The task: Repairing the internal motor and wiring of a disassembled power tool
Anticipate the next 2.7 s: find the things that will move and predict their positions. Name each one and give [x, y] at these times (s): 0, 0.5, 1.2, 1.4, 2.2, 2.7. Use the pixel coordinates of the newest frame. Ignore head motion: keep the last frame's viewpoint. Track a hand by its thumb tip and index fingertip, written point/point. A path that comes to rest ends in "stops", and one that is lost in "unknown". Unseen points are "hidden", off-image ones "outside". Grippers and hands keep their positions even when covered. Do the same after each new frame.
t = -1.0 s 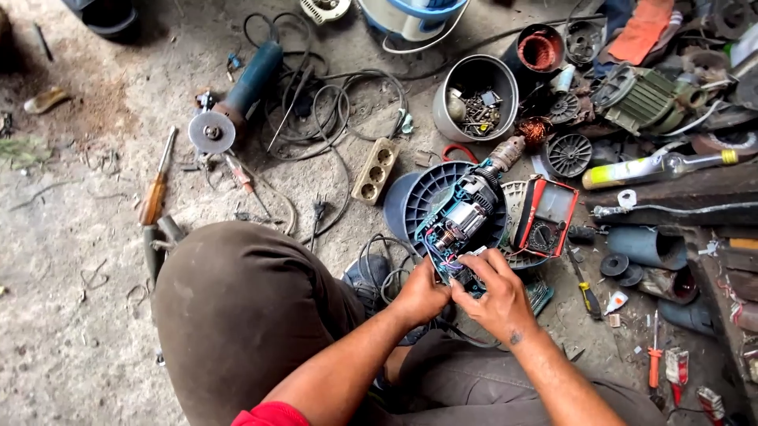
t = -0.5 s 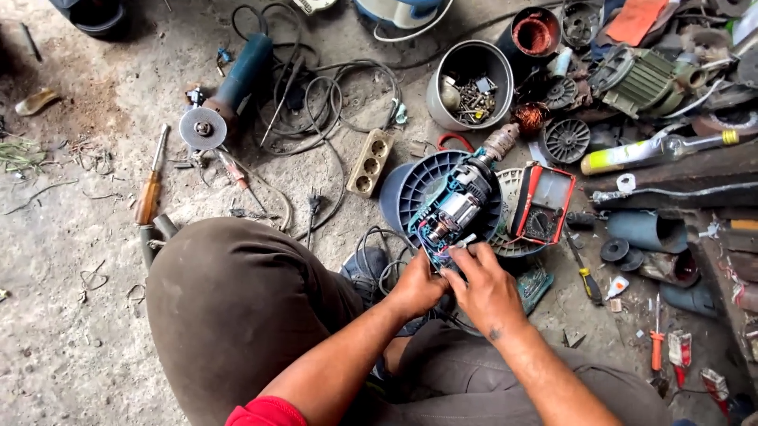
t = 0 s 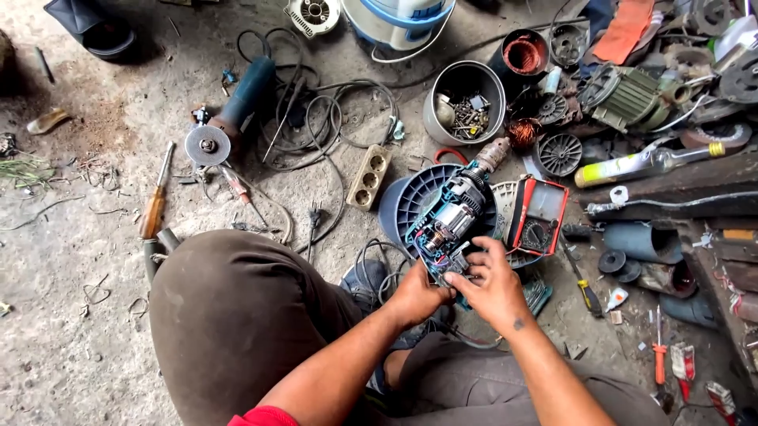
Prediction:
opened teal electric drill with exposed motor: [454, 219] [450, 213] [439, 206] [439, 206] [419, 204] [418, 208]
left hand: [455, 290]/[446, 267] [451, 284]/[439, 259] [432, 257]/[417, 257] [425, 255]/[416, 259] [405, 252]/[397, 256] [402, 259]/[388, 255]
right hand: [446, 277]/[471, 243] [440, 269]/[452, 257] [457, 273]/[454, 253] [455, 276]/[456, 242] [599, 289]/[613, 259] [528, 319]/[539, 318]

